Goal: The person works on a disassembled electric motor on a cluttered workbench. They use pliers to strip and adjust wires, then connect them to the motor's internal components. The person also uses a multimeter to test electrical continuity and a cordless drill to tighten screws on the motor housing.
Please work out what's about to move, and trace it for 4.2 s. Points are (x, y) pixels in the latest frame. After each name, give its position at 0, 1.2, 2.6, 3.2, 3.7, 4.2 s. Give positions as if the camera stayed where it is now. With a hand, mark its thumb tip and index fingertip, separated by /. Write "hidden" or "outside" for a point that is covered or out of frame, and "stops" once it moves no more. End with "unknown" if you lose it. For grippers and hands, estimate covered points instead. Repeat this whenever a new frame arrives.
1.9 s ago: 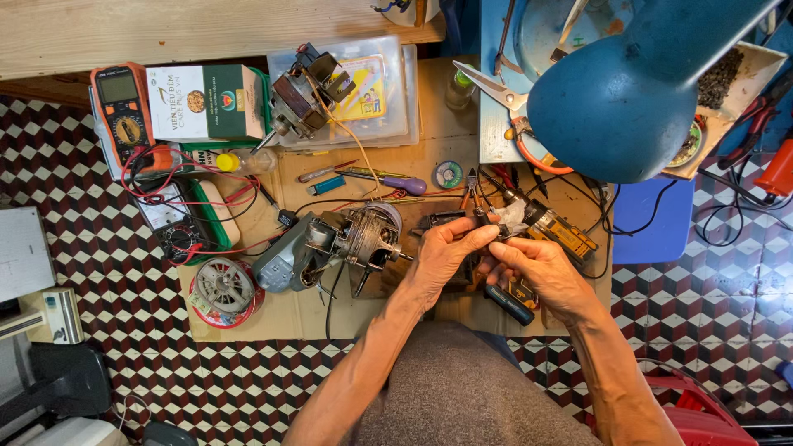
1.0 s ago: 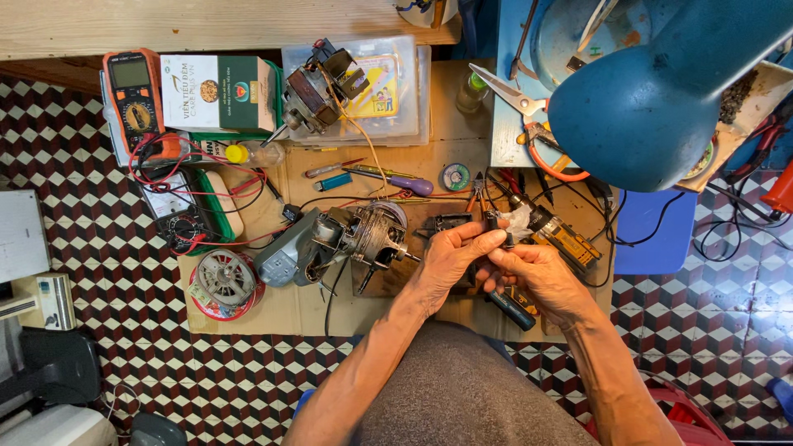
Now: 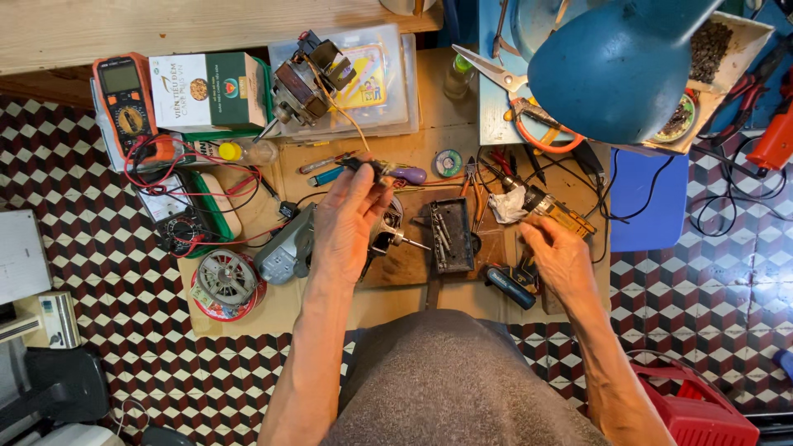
small black plastic housing: (361, 166) (369, 193) (370, 182) (466, 202) (486, 210) (528, 226)
crumpled white tissue: (507, 204) (531, 179) stops
orange-handled cutters: (472, 185) (472, 185) (482, 155) (505, 261) (542, 252) (580, 255)
left hand: (363, 173)/(369, 158) (369, 202)/(375, 194) (371, 189)/(375, 177) (481, 208)/(483, 186) (496, 215)/(495, 210) (544, 231)/(528, 218)
right hand: (525, 225)/(523, 218) (496, 213)/(498, 211) (494, 169)/(499, 156) (527, 261)/(508, 232) (532, 262)/(526, 230) (559, 263)/(543, 260)

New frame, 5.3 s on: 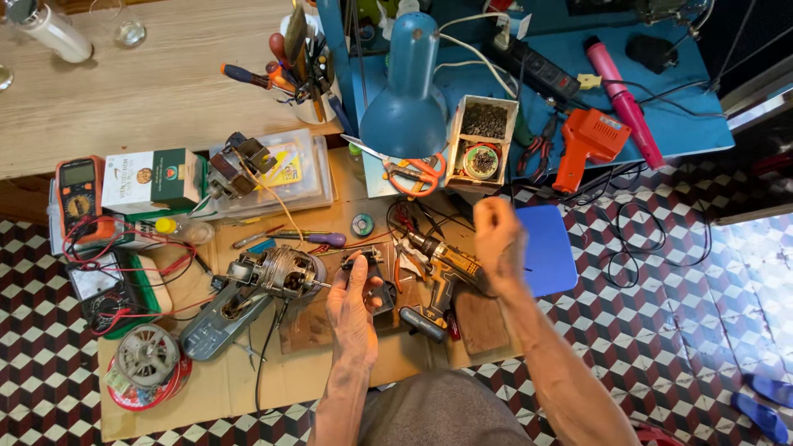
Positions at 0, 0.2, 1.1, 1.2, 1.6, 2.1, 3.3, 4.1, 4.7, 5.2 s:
small black plastic housing: (356, 260) (370, 253) (373, 244) (373, 245) (359, 257) (348, 267) (366, 271) (353, 269) (358, 272) (364, 268)
red and black long-nose pliers: (538, 149) (538, 149) (588, 157) (594, 191) (438, 274) (395, 289) (419, 290) (417, 285) (401, 295) (406, 293)
left hand: (359, 264)/(362, 258) (374, 257)/(375, 254) (369, 246)/(371, 253) (368, 247)/(370, 253) (347, 260)/(364, 256) (351, 271)/(350, 264) (381, 275)/(376, 261) (360, 269)/(358, 253) (365, 281)/(360, 260) (371, 277)/(367, 256)
right hand: (484, 210)/(483, 211) (548, 148)/(562, 148) (606, 145)/(596, 137) (610, 207)/(589, 193) (425, 289)/(428, 304) (390, 302)/(391, 289) (407, 300)/(413, 319) (406, 301)/(417, 314) (390, 307)/(399, 304) (394, 303)/(408, 311)

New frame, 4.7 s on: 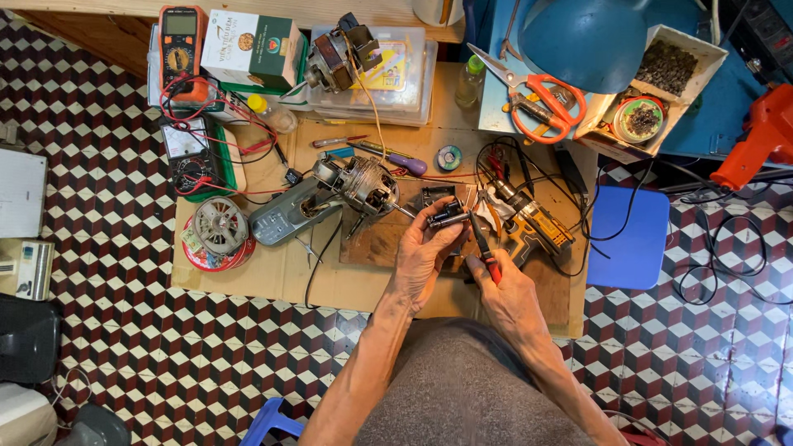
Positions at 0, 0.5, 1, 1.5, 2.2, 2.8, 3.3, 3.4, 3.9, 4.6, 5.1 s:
small black plastic housing: (447, 214) (454, 211) (470, 207) (470, 208) (467, 208) (463, 207) (462, 209) (462, 209) (464, 210) (388, 204) (394, 252)
red and black long-nose pliers: (484, 250) (490, 247) (500, 241) (500, 244) (500, 247) (496, 246) (495, 246) (495, 246) (496, 247) (483, 234) (457, 283)
left hand: (455, 227)/(452, 202) (462, 223)/(460, 198) (476, 221)/(477, 196) (476, 222)/(476, 198) (476, 222)/(475, 197) (471, 224)/(472, 197) (470, 224)/(471, 198) (471, 224)/(472, 198) (471, 225)/(473, 200) (395, 219)/(393, 194) (404, 261)/(399, 244)
right hand: (472, 260)/(479, 259) (476, 257)/(486, 268) (488, 255)/(499, 263) (487, 258)/(496, 270) (487, 257)/(495, 268) (484, 258)/(496, 268) (483, 257)/(493, 267) (483, 257)/(494, 267) (486, 259)/(497, 271) (475, 244)/(483, 270) (455, 268)/(451, 284)

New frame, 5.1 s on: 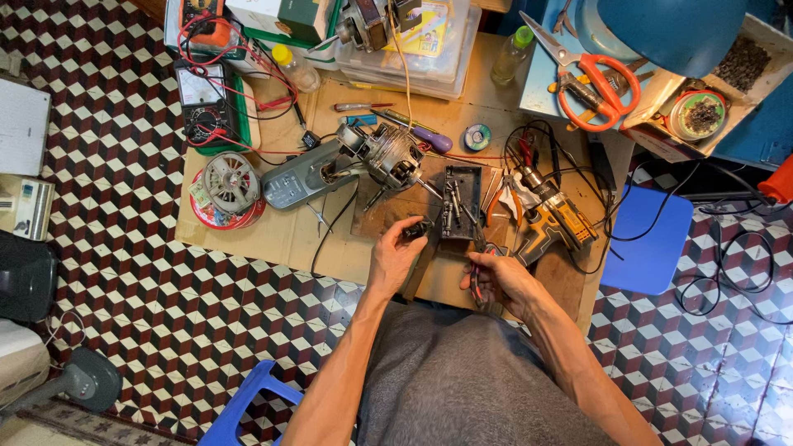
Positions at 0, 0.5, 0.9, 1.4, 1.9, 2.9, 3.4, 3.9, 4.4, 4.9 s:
red and black long-nose pliers: (478, 269) (470, 266) (469, 264) (493, 261) (517, 202) (492, 192) stops
short steel shaft: hidden hidden hidden (455, 222) (455, 227) (435, 225) (461, 216) (469, 216) (468, 215) (444, 218)
short steel shaft: hidden hidden hidden hidden hidden (458, 221) (474, 216) (479, 216) (477, 215) (479, 223)
left hand: (424, 241)/(420, 222) (406, 227)/(406, 212) (443, 232)/(440, 223) (461, 231)/(448, 232) (448, 235)/(445, 241) (424, 238)/(431, 239) (448, 227)/(456, 224) (455, 230)/(464, 226) (453, 230)/(460, 226) (435, 234)/(436, 231)
right hand: (475, 252)/(469, 269) (471, 252)/(464, 262) (468, 255)/(460, 266) (487, 266)/(477, 268) (515, 213)/(529, 218) (456, 231)/(460, 236) (480, 230)/(474, 227) (482, 232)/(475, 229) (479, 233)/(473, 229) (479, 235)/(476, 236)

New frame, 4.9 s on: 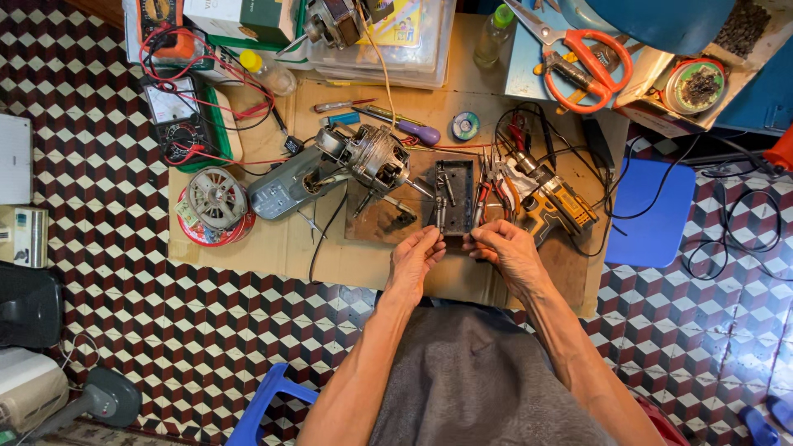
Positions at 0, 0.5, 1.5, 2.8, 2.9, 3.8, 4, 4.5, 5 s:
short steel shaft: (441, 214) (438, 220) hidden (477, 187) (477, 187) (486, 187) (492, 185) (505, 184) (502, 185)
short steel shaft: (477, 217) (471, 198) hidden hidden hidden hidden hidden hidden hidden
short steel shaft: hidden hidden (467, 203) (492, 188) (491, 187) (494, 187) (500, 186) (514, 185) (511, 187)
left hand: (433, 232)/(434, 229) (433, 237)/(434, 235) (452, 225)/(452, 206) (475, 207)/(479, 197) (474, 206)/(477, 197) (483, 205)/(479, 194) (489, 205)/(487, 193) (501, 206)/(497, 193) (496, 204)/(494, 191)
right hand: (479, 230)/(476, 231) (469, 209)/(474, 216) (471, 216)/(485, 228) (499, 202)/(488, 193) (499, 201)/(489, 192) (502, 201)/(493, 190) (507, 201)/(497, 191) (520, 203)/(511, 191) (516, 203)/(507, 192)

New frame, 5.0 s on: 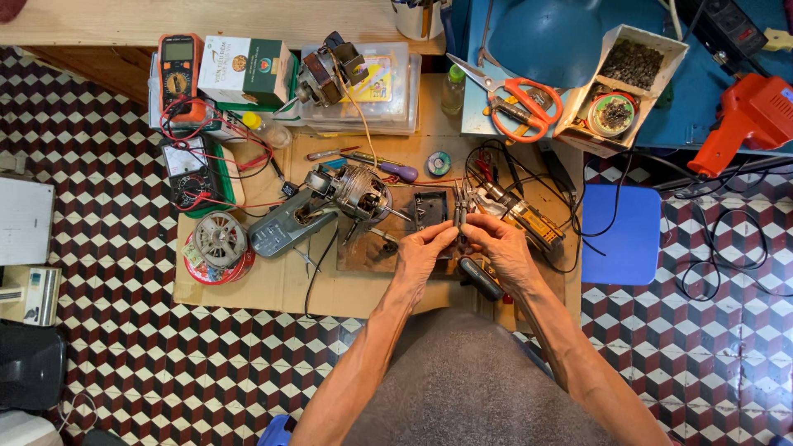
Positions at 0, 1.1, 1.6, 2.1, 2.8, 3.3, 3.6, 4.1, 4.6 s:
small black plastic housing: (387, 249) (387, 249) (383, 256) (400, 251) (401, 246) (414, 245) (422, 248) stops
short steel shaft: (463, 216) (431, 252) (441, 261) (421, 253) (421, 251) (431, 246) hidden hidden hidden
left hand: (452, 232)/(453, 222) (406, 272)/(392, 264) (394, 254)/(383, 249) (388, 255)/(395, 258) (388, 250)/(397, 253) (407, 250)/(417, 250) (413, 250)/(423, 250) stops
right hand: (468, 229)/(462, 221) (442, 258)/(444, 253) (455, 267)/(454, 262) (437, 261)/(436, 251) (435, 258)/(437, 248) (441, 246)/(438, 255) (445, 242)/(442, 260) (443, 250)/(444, 266) (446, 237)/(436, 266)

